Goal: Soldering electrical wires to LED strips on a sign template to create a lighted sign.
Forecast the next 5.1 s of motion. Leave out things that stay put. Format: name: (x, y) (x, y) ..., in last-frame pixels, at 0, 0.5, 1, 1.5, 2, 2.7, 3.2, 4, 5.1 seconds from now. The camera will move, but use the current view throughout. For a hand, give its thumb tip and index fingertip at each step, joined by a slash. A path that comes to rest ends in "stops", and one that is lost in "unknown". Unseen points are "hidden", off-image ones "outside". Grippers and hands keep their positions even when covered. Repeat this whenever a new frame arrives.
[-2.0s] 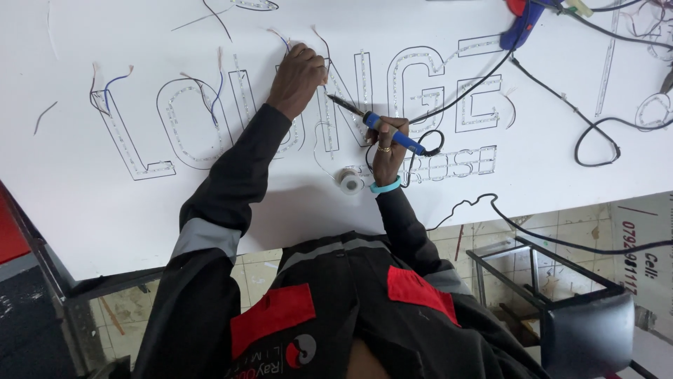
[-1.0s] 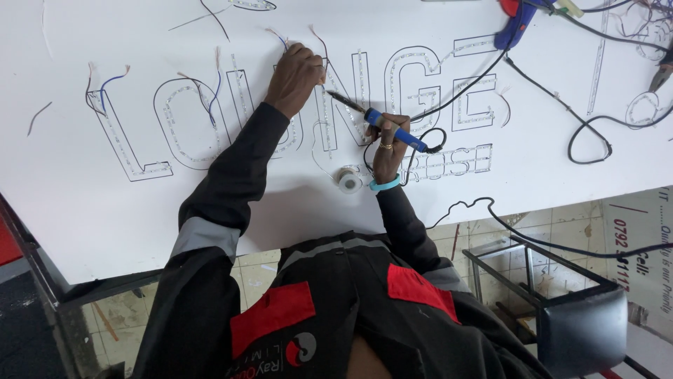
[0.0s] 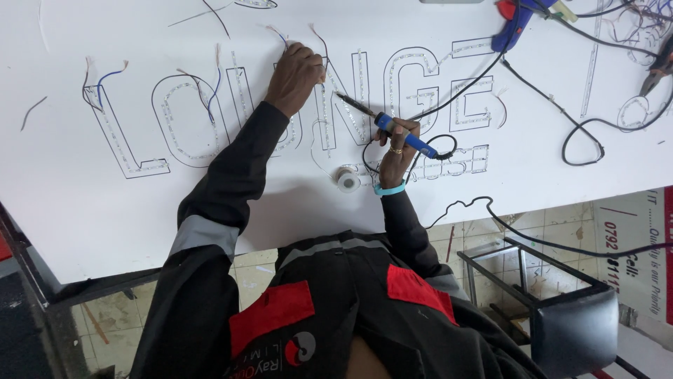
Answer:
blue soldering iron: (389, 124) (391, 125) (390, 126) (391, 128) (396, 136) (385, 140) (384, 143) stops
short blue wire: (326, 49) (326, 48) (326, 47) (324, 49) (341, 38) (309, 66) stops
silver solder wire strand: (311, 151) (311, 151) (311, 151) (311, 151) (311, 151) (319, 162) stops
left hand: (320, 71)/(315, 85) (319, 72)/(315, 84) (320, 73)/(316, 85) (314, 62)/(322, 65) (334, 60)/(328, 66) (321, 124)/(319, 124) (321, 124)/(319, 125) (319, 127)/(319, 128) (320, 125)/(321, 131)
right hand: (401, 126)/(395, 124) (402, 127)/(397, 126) (402, 127)/(397, 125) (402, 129)/(397, 128) (408, 138)/(403, 138) (402, 139)/(392, 135) (399, 140)/(389, 136) (396, 144)/(387, 139) (397, 145)/(388, 139)

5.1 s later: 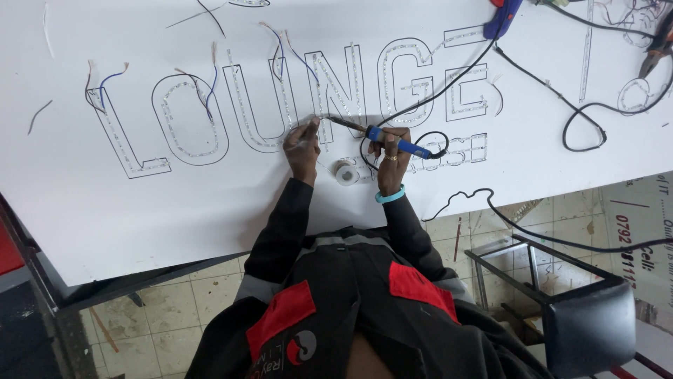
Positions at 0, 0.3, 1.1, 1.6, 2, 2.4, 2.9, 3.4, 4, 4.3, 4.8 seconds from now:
blue soldering iron: (379, 136) (379, 134) (380, 134) (357, 133) (354, 131) (350, 129) stops
short brown wire: (290, 121) (290, 120) (271, 123) hidden hidden hidden hidden hidden hidden hidden hidden
silver solder wire strand: (320, 160) (320, 158) (297, 140) stops
left hand: (317, 119)/(319, 125) (316, 116)/(319, 122) (295, 102)/(296, 103) (312, 78)/(310, 83) (316, 76)/(313, 80) stops
right hand: (393, 134)/(385, 129) (393, 134)/(386, 128) (394, 133)/(386, 128) (358, 142)/(362, 136) (358, 138)/(360, 132) (351, 138)/(355, 132) (347, 143)/(352, 135) (348, 142)/(351, 134) (346, 143)/(350, 134) (344, 142)/(349, 134) (349, 145)/(353, 137)

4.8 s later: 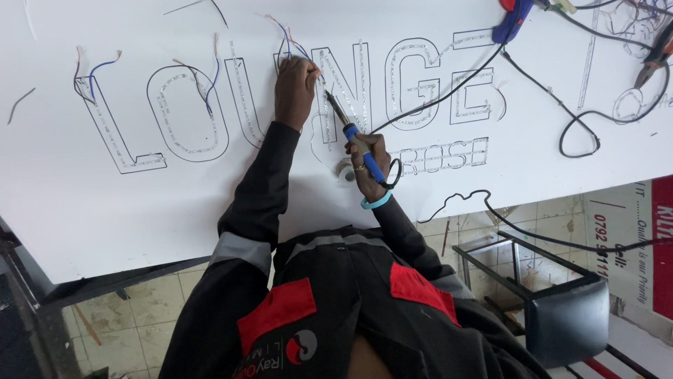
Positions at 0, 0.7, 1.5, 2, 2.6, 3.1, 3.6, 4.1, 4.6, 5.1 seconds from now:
blue soldering iron: (353, 135) (381, 127) (361, 132) (352, 131) (360, 131) (353, 130) (359, 131) (413, 118) (428, 107) (354, 125)
short blue wire: (306, 54) (307, 60) (297, 50) (293, 58) stops
short brown wire: hidden hidden hidden (315, 122) (308, 109) (296, 104) (291, 98) (294, 113) (272, 123) (276, 124)
left hand: (318, 70)/(315, 73) (318, 117)/(319, 113) (300, 66)/(301, 64) (316, 124)/(314, 122) (311, 104)/(310, 106) (293, 96)/(293, 97) (298, 93)/(296, 87) (298, 107)/(296, 103) (283, 123)/(278, 118) (290, 129)/(285, 122)
right hand: (354, 147)/(358, 138) (382, 137)/(386, 127) (363, 144)/(364, 136) (352, 142)/(353, 133) (360, 142)/(361, 132) (352, 141)/(354, 131) (361, 142)/(362, 133) (411, 123)/(414, 118) (419, 129)/(430, 121) (352, 132)/(355, 129)

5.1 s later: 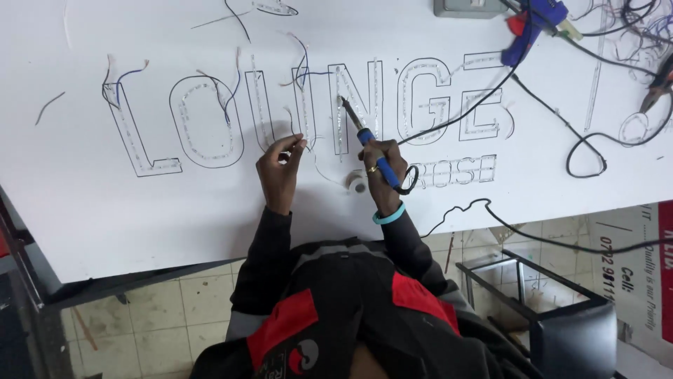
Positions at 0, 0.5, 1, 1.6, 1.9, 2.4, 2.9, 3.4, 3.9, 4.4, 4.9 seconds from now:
blue soldering iron: (368, 140) (366, 138) (366, 140) (366, 138) (370, 142) (378, 140) (385, 146) (374, 148) (371, 143) stops
short brown wire: (293, 137) (290, 140) (290, 138) (290, 139) (293, 139) (305, 117) (323, 86) (329, 74) stops
left hand: (306, 141)/(301, 135) (298, 147)/(296, 142) (300, 148)/(298, 142) (300, 148)/(297, 144) (303, 148)/(301, 144) (316, 119)/(312, 117) (334, 101)/(330, 91) (334, 88)/(338, 82) stops
right hand: (366, 147)/(369, 144) (364, 144)/(365, 140) (365, 146)/(367, 142) (366, 145)/(367, 140) (370, 146)/(371, 142) (380, 144)/(382, 137) (385, 150)/(388, 145) (376, 154)/(378, 152) stops

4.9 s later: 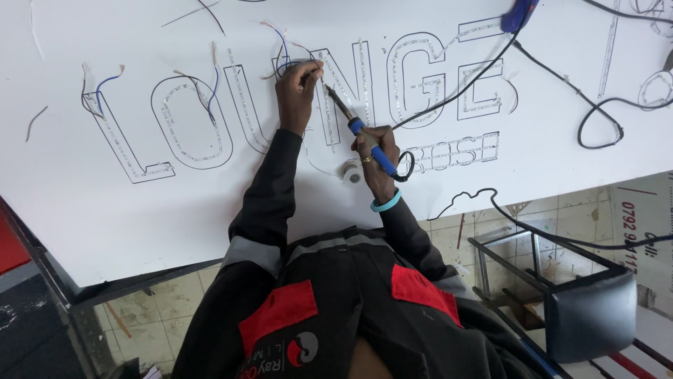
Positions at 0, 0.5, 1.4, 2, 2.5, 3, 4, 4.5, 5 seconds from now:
blue soldering iron: (359, 128) (356, 130) (406, 127) (357, 131) (355, 130) (356, 131) (371, 140) (383, 142) (387, 142)
left hand: (319, 70)/(322, 64) (320, 73)/(322, 68) (319, 70)/(318, 64) (322, 67)/(323, 64) (324, 68)/(323, 66) (324, 68)/(323, 67) (325, 69)/(323, 67) (326, 70)/(321, 65) (312, 59)/(308, 51)
right hand: (360, 137)/(364, 133) (357, 139)/(363, 135) (405, 133)/(409, 130) (357, 137)/(357, 129) (355, 135)/(356, 128) (356, 137)/(357, 131) (373, 145)/(372, 139) (384, 147)/(385, 141) (390, 145)/(390, 140)

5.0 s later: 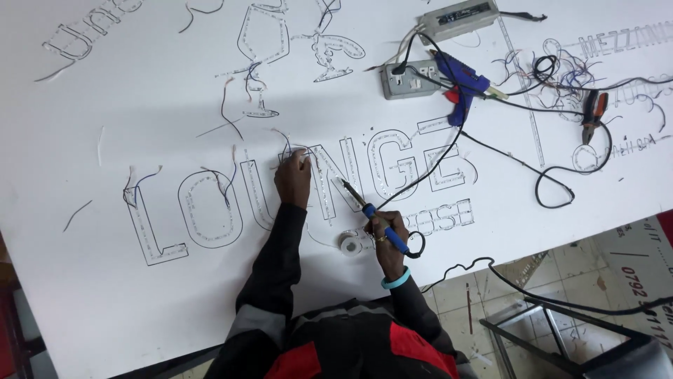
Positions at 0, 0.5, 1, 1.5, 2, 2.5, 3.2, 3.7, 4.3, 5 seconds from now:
blue soldering iron: (372, 214) (376, 215) (360, 213) (368, 213) (364, 213) (351, 209) (350, 209) (350, 208) (356, 210) (390, 218)
short brown wire: (302, 148) (257, 124) (299, 178) (314, 171) (314, 155) stops
left hand: (308, 157)/(305, 152) (254, 133)/(253, 126) (304, 186)/(305, 183) (313, 179)/(309, 179) (320, 167)/(317, 165) stops
right hand: (375, 216)/(375, 213) (377, 218)/(377, 215) (361, 218)/(361, 214) (369, 218)/(369, 213) (365, 217)/(364, 212) (352, 213)/(351, 209) (351, 214)/(350, 208) (351, 214)/(350, 208) (358, 215)/(359, 209) (394, 222)/(394, 218)

